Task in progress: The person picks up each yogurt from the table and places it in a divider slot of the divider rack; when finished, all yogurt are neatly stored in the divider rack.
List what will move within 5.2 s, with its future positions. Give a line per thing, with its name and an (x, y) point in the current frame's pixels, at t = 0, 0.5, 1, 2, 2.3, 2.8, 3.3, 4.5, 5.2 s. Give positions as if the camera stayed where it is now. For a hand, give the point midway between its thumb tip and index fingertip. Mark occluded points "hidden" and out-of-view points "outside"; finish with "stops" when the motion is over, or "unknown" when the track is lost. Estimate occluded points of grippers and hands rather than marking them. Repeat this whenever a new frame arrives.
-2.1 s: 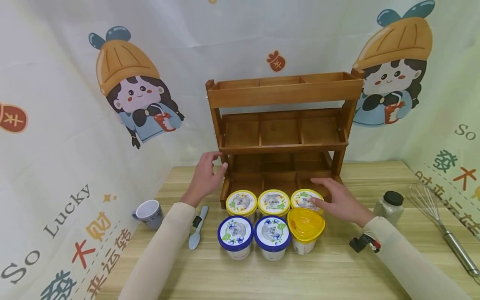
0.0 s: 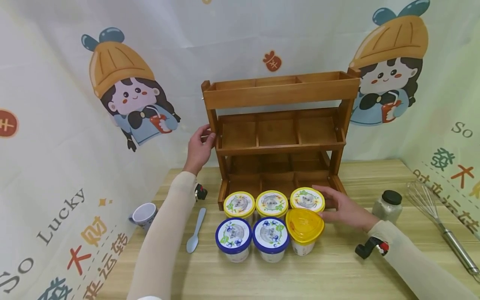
yogurt cup with round yellow lid: (307, 200) (315, 195) (309, 183) (268, 151) (250, 142) (232, 127) (232, 129) stops
right hand: (303, 197) (310, 189) (306, 175) (268, 146) (251, 138) (233, 127) (232, 130) (250, 137) (269, 164)

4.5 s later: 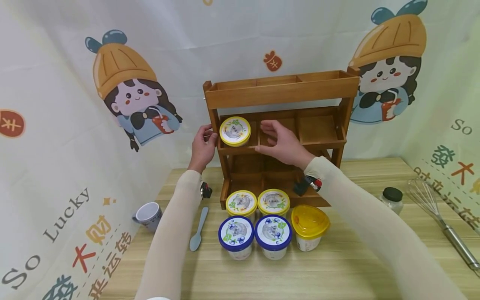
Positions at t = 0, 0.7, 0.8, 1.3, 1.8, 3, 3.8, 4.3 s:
yogurt cup with triangular yellow lid: (310, 227) (310, 227) (310, 227) (310, 227) (309, 227) (316, 213) (318, 176) (305, 151)
right hand: (252, 136) (270, 162) (273, 167) (291, 184) (301, 208) (306, 209) (304, 177) (293, 153)

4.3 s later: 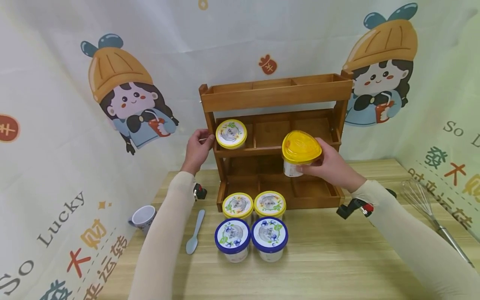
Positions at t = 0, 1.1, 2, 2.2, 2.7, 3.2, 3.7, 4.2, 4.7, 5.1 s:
yogurt cup with triangular yellow lid: (300, 152) (276, 126) (275, 130) stops
right hand: (289, 155) (268, 132) (272, 138) (272, 138) (282, 142) (280, 166) (276, 186) (275, 200) (268, 203) (267, 204)

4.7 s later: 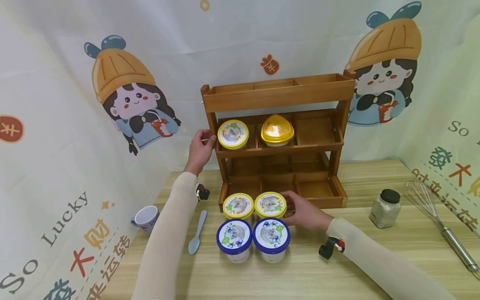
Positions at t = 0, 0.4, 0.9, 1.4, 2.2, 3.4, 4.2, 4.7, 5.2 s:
yogurt cup with round yellow lid: (270, 206) (270, 207) (279, 202) (286, 188) (308, 157) (319, 124) stops
right hand: (270, 204) (269, 204) (274, 197) (282, 183) (301, 154) (312, 127) (314, 132) (320, 138) (317, 153)

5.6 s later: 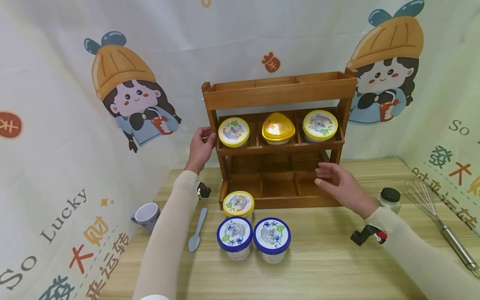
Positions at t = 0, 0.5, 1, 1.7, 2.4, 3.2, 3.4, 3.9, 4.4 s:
yogurt cup with round blue lid: (272, 239) (272, 239) (272, 239) (272, 239) (276, 234) (279, 210) (279, 203) (271, 191) (264, 180)
right hand: (305, 170) (286, 191) (276, 207) (268, 225) (271, 222) (275, 200) (275, 193) (268, 183) (260, 174)

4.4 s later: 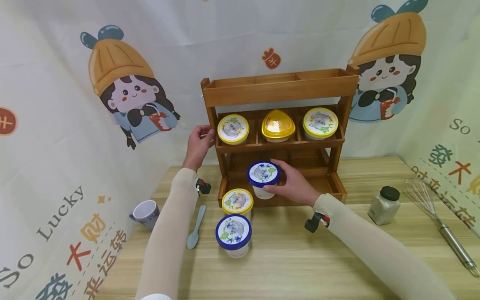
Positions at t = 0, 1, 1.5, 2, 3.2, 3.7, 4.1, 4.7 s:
yogurt cup with round blue lid: (263, 178) (246, 173) (246, 178) stops
right hand: (260, 172) (245, 170) (244, 174) (247, 175) (249, 192) (243, 194) (238, 198) (239, 202)

